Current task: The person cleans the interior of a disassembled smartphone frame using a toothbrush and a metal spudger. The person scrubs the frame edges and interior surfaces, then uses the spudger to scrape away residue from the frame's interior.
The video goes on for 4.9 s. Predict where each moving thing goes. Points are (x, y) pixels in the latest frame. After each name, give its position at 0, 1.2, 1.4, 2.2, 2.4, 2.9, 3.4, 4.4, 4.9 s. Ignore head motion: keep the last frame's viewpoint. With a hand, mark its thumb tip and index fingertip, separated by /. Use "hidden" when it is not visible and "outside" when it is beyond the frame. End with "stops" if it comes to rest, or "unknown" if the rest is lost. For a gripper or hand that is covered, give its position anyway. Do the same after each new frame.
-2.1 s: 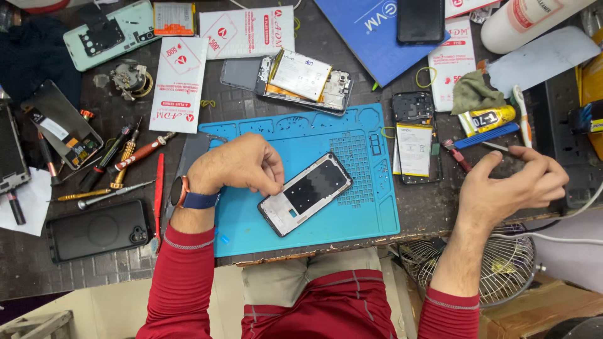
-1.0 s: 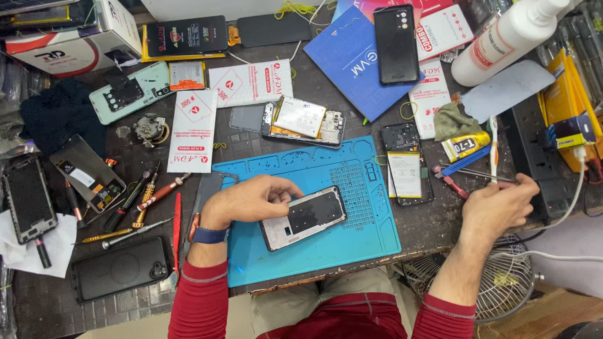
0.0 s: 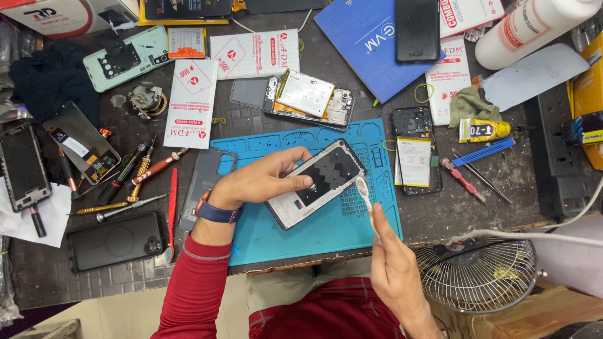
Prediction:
disassembled smartphone frame: (316, 184) (324, 182) (330, 184) (348, 144) (351, 144) (361, 142) (313, 130) (274, 163) (264, 171)
white and orange toothbrush: (369, 209) (316, 239) (335, 240) (271, 260) (253, 267) (278, 268) (331, 254) (312, 249) (328, 243)
left hand: (311, 181)/(314, 176) (319, 183)/(320, 168) (322, 187)/(323, 172) (332, 167)/(332, 155) (330, 163)/(333, 155) (335, 159)/(339, 155) (307, 152)/(311, 127) (269, 174)/(297, 143) (258, 182)/(287, 147)
right hand: (378, 241)/(380, 204) (345, 268)/(332, 241) (347, 261)/(341, 229) (289, 276)/(284, 229) (272, 279)/(265, 228) (283, 283)/(281, 232) (333, 267)/(328, 253) (330, 269)/(318, 235) (338, 262)/(329, 227)

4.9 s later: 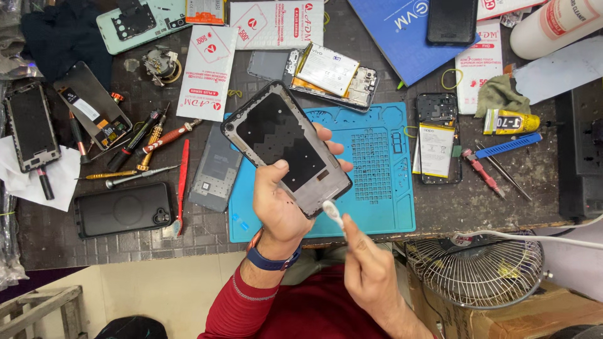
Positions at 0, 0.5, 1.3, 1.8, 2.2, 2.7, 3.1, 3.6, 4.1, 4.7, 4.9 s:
disassembled smartphone frame: (287, 149) (290, 148) (286, 160) (287, 171) (289, 162) (300, 168) (308, 173) (313, 176) (291, 167) (295, 166) (289, 165)
white and orange toothbrush: (345, 230) (347, 221) (334, 230) (335, 236) (338, 232) (363, 235) (331, 242) (334, 247) (343, 257) (355, 235) (341, 276)
left hand: (280, 161)/(313, 125) (287, 164)/(313, 124) (279, 171)/(303, 136) (279, 176)/(305, 144) (281, 170)/(309, 138) (243, 169)/(316, 133) (258, 169)/(329, 134) (271, 174)/(332, 138) (234, 166)/(311, 133) (236, 166)/(316, 132) (229, 165)/(306, 120)
right hand: (351, 248)/(346, 213) (357, 250)/(354, 210) (350, 258)/(343, 220) (349, 259)/(339, 224) (347, 253)/(342, 219) (361, 253)/(369, 221) (340, 263)/(335, 233) (344, 268)/(336, 235) (352, 280)/(347, 249) (356, 257)/(361, 236) (339, 287)/(337, 268)

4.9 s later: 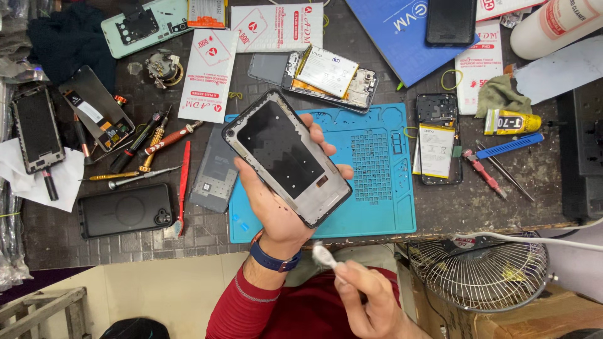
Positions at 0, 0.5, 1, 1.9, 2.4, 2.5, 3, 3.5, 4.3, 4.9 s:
disassembled smartphone frame: (287, 158) (298, 163) (291, 159) (296, 168) (292, 172) (286, 174) (297, 184) (317, 193) (306, 191) (317, 208)
white and orange toothbrush: (339, 269) (336, 244) (328, 238) (354, 219) (355, 226) (366, 235) (378, 236) (356, 191) (372, 216) (412, 203)
left hand: (230, 157)/(304, 116) (245, 162)/(317, 126) (234, 159)/(306, 125) (255, 162)/(317, 131) (247, 165)/(310, 136) (232, 165)/(305, 136) (246, 165)/(319, 141) (276, 174)/(339, 152) (264, 170)/(326, 149) (275, 174)/(348, 176)
right hand: (338, 280)/(335, 261) (334, 253)/(338, 237) (329, 255)/(330, 234) (362, 247)/(354, 213) (366, 258)/(358, 222) (373, 262)/(372, 232) (378, 258)/(388, 235) (366, 223)/(362, 188) (370, 236)/(378, 206) (395, 223)/(427, 192)

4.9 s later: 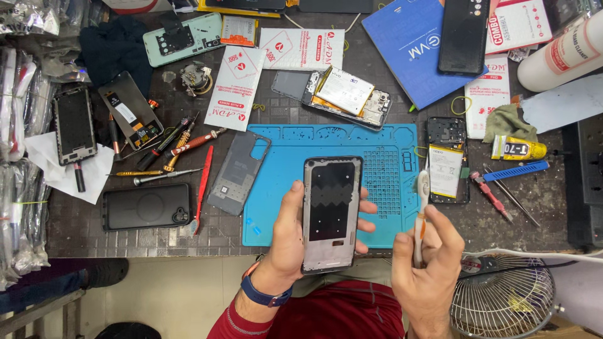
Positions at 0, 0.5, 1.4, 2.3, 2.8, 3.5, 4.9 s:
disassembled smartphone frame: (331, 215) (339, 242) (348, 182) (305, 169) (302, 171) (304, 169) (299, 170)
white and orange toothbrush: (420, 217) (400, 192) (418, 181) (365, 236) (369, 233) (370, 240) (368, 230)
left hand: (295, 180)/(361, 187) (338, 209)/(371, 228) (239, 195)/(301, 140) (247, 169)/(331, 139) (245, 171)/(328, 142) (246, 165)/(326, 141) (242, 173)/(324, 140)
right hand: (403, 235)/(434, 206) (388, 207)/(387, 201) (400, 197)/(391, 207) (369, 258)/(371, 230) (372, 255)/(373, 226) (373, 262)/(377, 233) (372, 249)/(369, 219)

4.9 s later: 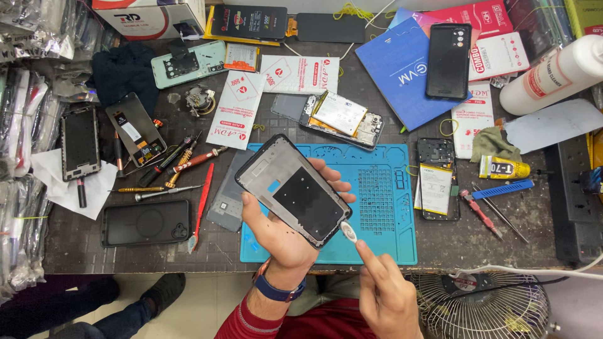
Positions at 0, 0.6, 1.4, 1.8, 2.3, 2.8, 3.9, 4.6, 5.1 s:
disassembled smartphone frame: (294, 190) (293, 193) (299, 194) (294, 192) (297, 193) (303, 197) (295, 196) (298, 203) (298, 198)
white and orange toothbrush: (362, 250) (356, 262) (364, 252) (347, 267) (362, 269) (338, 270) (336, 271) (336, 272) (352, 268)
left hand: (241, 192)/(318, 163) (239, 188)/(314, 161) (245, 188)/(322, 163) (240, 188)/(316, 163) (238, 188)/(317, 165) (249, 198)/(331, 178) (240, 194)/(319, 173) (241, 200)/(321, 178) (248, 192)/(324, 172)
right hand: (366, 270)/(363, 239) (359, 278)/(358, 252) (363, 266)/(367, 241) (351, 282)/(348, 256) (362, 280)/(366, 259) (348, 287)/(343, 261) (346, 287)/(337, 257) (344, 288)/(333, 258) (360, 283)/(356, 258)

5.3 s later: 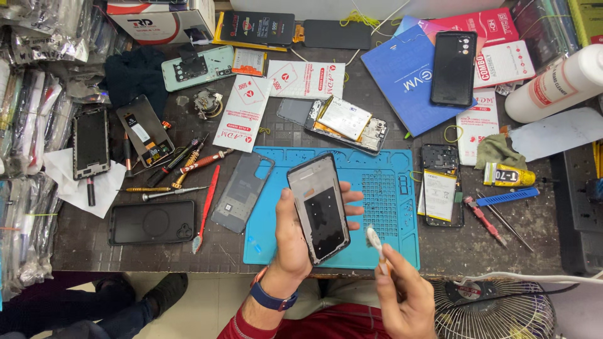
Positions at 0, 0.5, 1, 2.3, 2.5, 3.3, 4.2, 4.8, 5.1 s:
disassembled smartphone frame: (318, 208) (333, 227) (339, 235) (349, 230) (350, 233) (331, 234) (338, 234) (345, 229) (346, 229)
white and orange toothbrush: (381, 256) (399, 219) (385, 184) (396, 186) (394, 187) (420, 195) (386, 183) (392, 180) (392, 177)
left hand: (280, 189)/(343, 184) (303, 196)/(358, 209) (318, 206)/(365, 212) (338, 216)/(368, 213) (339, 219)/(369, 216) (307, 204)/(358, 218) (320, 210)/(359, 219) (334, 217)/(358, 227) (337, 214)/(358, 229)
right hand: (382, 276)/(388, 248) (389, 242)/(389, 221) (375, 197)/(379, 189) (377, 199)/(381, 197) (377, 199)/(381, 197) (407, 214)/(395, 215) (368, 198)/(372, 191) (372, 201)/(374, 199) (372, 201)/(374, 201)

